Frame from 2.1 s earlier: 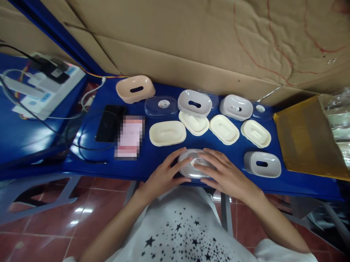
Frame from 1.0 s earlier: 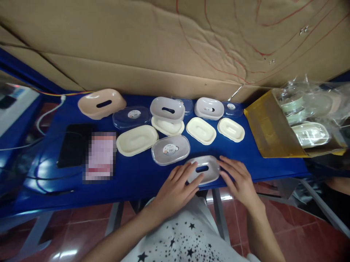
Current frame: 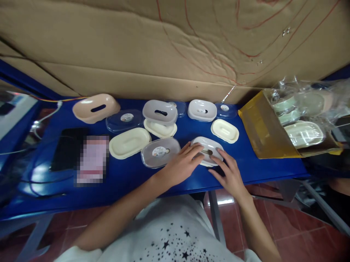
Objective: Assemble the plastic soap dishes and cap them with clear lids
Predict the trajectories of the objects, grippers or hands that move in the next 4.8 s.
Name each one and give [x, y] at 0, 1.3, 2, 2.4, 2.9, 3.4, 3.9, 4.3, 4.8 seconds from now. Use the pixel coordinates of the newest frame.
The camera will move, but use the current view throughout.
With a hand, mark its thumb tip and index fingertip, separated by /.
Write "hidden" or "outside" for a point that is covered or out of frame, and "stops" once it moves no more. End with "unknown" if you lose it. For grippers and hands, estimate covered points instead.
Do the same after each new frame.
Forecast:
grey slotted soap dish: [208, 151] [197, 170] [195, 173] [194, 173] [239, 155] stops
grey slotted soap dish: [202, 110] [202, 110] [202, 110] [202, 110] [202, 110] [202, 110] [199, 124] [193, 160] [191, 165]
cream oval tray: [225, 131] [225, 131] [225, 131] [225, 131] [225, 131] [199, 145] [193, 155] [194, 171] hidden
clear lid with sticker: [226, 111] [229, 114] [195, 171] [194, 171] [240, 154] stops
left hand: [196, 159]/[204, 158] [187, 183]/[191, 176] [187, 187]/[184, 162] [186, 187]/[186, 166] [159, 171]/[159, 158] [159, 180]/[171, 170] [185, 175]/[191, 166] [177, 178]/[187, 166] [177, 181]/[184, 173]
right hand: [212, 169]/[210, 156] [229, 121]/[234, 109] [204, 186]/[199, 173] [203, 186]/[198, 174] [240, 157]/[241, 143] [200, 147]/[194, 141] [207, 137]/[203, 131] [205, 174]/[194, 170] [203, 183]/[193, 177]

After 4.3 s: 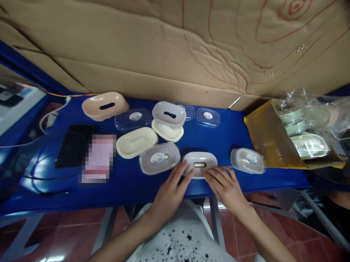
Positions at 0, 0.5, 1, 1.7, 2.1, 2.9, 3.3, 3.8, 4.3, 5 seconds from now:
grey slotted soap dish: [160, 159] [160, 159] [160, 159] [160, 159] [160, 159] [172, 168] [210, 152] [191, 155] stops
grey slotted soap dish: [200, 164] [199, 170] [199, 181] [201, 173] [199, 172] [209, 135] stops
grey slotted soap dish: [169, 114] [169, 114] [169, 114] [169, 114] [169, 114] [169, 114] [169, 114] [156, 144] [155, 164] [159, 171]
cream oval tray: [137, 142] [137, 142] [137, 142] [137, 142] [137, 142] [137, 142] [146, 150] [153, 166] [158, 175] hidden
clear lid with sticker: [160, 157] [160, 157] [160, 157] [160, 157] [160, 157] [177, 162] [215, 146] [212, 146] stops
clear lid with sticker: [207, 116] [207, 116] [208, 120] [201, 171] [199, 170] [210, 132] stops
left hand: [182, 182]/[194, 170] [182, 185]/[190, 177] [184, 192]/[190, 185] [186, 185]/[192, 176] [189, 185]/[191, 175] [170, 177]/[180, 166] [151, 170]/[158, 161] [148, 177]/[140, 160] [145, 181]/[151, 172] [151, 185]/[153, 172]
right hand: [211, 180]/[201, 175] [208, 189]/[199, 182] [206, 129]/[206, 115] [204, 190]/[202, 172] [202, 188]/[199, 171] [183, 176]/[172, 162] [190, 151]/[181, 140] [171, 157]/[161, 153] [173, 177]/[162, 177] [185, 125]/[183, 112]

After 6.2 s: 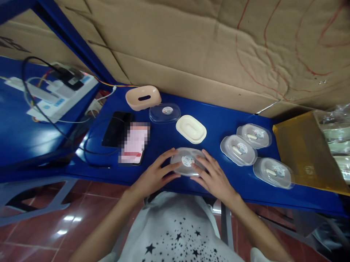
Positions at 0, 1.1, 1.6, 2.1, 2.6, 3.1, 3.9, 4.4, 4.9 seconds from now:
peach slotted soap dish: [143, 98] [145, 98] [154, 96] [183, 155] [185, 158] [189, 158] [192, 160] stops
grey slotted soap dish: [188, 163] [230, 152] [229, 147] stops
cream oval tray: [191, 129] [191, 129] [185, 152] [185, 168] hidden hidden hidden hidden hidden
clear lid with sticker: [188, 161] [230, 150] [230, 145] stops
clear lid with sticker: [165, 113] [165, 113] [165, 113] [165, 113] [165, 113] [176, 116] [195, 158] [196, 159] [196, 156]
left hand: [177, 174]/[182, 165] [166, 115]/[169, 104] [152, 110]/[155, 103] [171, 166]/[185, 163] [177, 172]/[185, 168] [174, 126]/[174, 110] [185, 171]/[194, 158] [186, 171]/[196, 158] [185, 168]/[194, 156]
right hand: [192, 177]/[189, 166] [204, 145]/[199, 131] [189, 177]/[181, 170] [207, 171]/[206, 155] [194, 174]/[188, 163] [204, 175]/[204, 157] [201, 175]/[200, 164] [202, 175]/[202, 162] [202, 171]/[199, 157]

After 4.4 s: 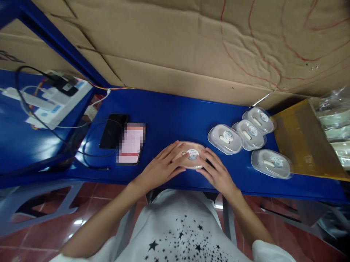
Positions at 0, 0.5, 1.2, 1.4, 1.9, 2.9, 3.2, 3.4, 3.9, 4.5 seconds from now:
peach slotted soap dish: [189, 156] [189, 153] [177, 112] [177, 113] [175, 134] [174, 136] [174, 136] [174, 137] [175, 138] [166, 106]
grey slotted soap dish: [249, 135] [249, 135] [249, 135] [249, 133] [241, 142] [256, 151] [256, 151] [256, 151] [256, 151] [246, 146]
grey slotted soap dish: [225, 140] [225, 140] [213, 134] [211, 132] [211, 132] [211, 132] [208, 132] [209, 134] [221, 114] [223, 116]
clear lid with sticker: [250, 133] [250, 133] [250, 133] [250, 131] [242, 139] [247, 119] stops
clear lid with sticker: [225, 138] [225, 138] [209, 130] [209, 126] [209, 126] [209, 119] [211, 107] stops
clear lid with sticker: [190, 154] [190, 151] [182, 111] [183, 111] [179, 134] [175, 110] stops
left hand: [183, 167]/[191, 154] [182, 165]/[190, 152] [172, 122]/[174, 109] [179, 124]/[179, 108] [177, 140]/[176, 128] [178, 149]/[180, 142] [177, 149]/[180, 145] [177, 148]/[181, 144] [179, 149]/[183, 144] [172, 114]/[172, 111]
right hand: [200, 171]/[197, 157] [199, 166]/[194, 153] [220, 147]/[219, 130] [239, 136]/[245, 123] [238, 146]/[239, 133] [209, 127]/[205, 116] [202, 142]/[201, 132] [206, 144]/[201, 138] [218, 122]/[214, 117] [233, 153]/[232, 145]

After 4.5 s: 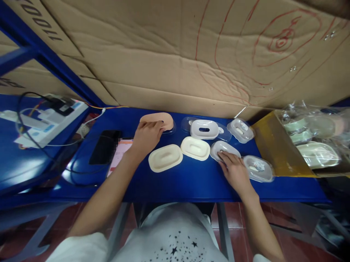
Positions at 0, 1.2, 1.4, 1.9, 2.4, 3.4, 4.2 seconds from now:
grey slotted soap dish: [225, 152] [221, 141] stops
cream oval tray: [166, 158] [156, 154] stops
clear lid with sticker: [241, 130] [241, 130] [240, 129] [239, 131] [228, 123] [215, 121] [215, 121]
left hand: [163, 128]/[163, 126] [171, 164]/[171, 158] [173, 163]/[173, 159] [179, 171]/[182, 167] [178, 171]/[182, 167] [179, 172]/[182, 169] [179, 173]/[182, 170]
right hand: [220, 161]/[219, 153] [219, 169]/[212, 160] [238, 136]/[238, 127] [236, 138]/[238, 127] [224, 129]/[224, 118] [238, 136]/[235, 134] [255, 156]/[251, 143]

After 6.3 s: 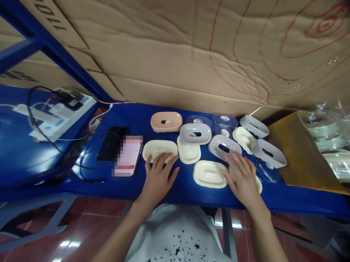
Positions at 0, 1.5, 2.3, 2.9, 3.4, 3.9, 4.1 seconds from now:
peach slotted soap dish: [166, 122] [155, 113] stops
cream oval tray: [211, 174] [209, 175] [224, 171] stops
cream oval tray: [160, 151] [160, 151] [173, 170] [170, 170] [169, 170] [171, 177] [171, 176]
cream oval tray: [189, 151] [189, 151] [189, 151] [189, 148] [180, 147] [163, 167] [163, 167]
left hand: [176, 166]/[178, 156] [151, 118]/[154, 117] [172, 184]/[183, 176] [152, 169]/[142, 150] [167, 188]/[162, 164] [163, 181]/[164, 165] [163, 181]/[165, 166]
right hand: [225, 171]/[225, 154] [205, 177]/[200, 167] [198, 168]/[198, 155] [193, 161]/[192, 153] [195, 162]/[190, 155] [189, 178]/[174, 176] [184, 180]/[175, 176]

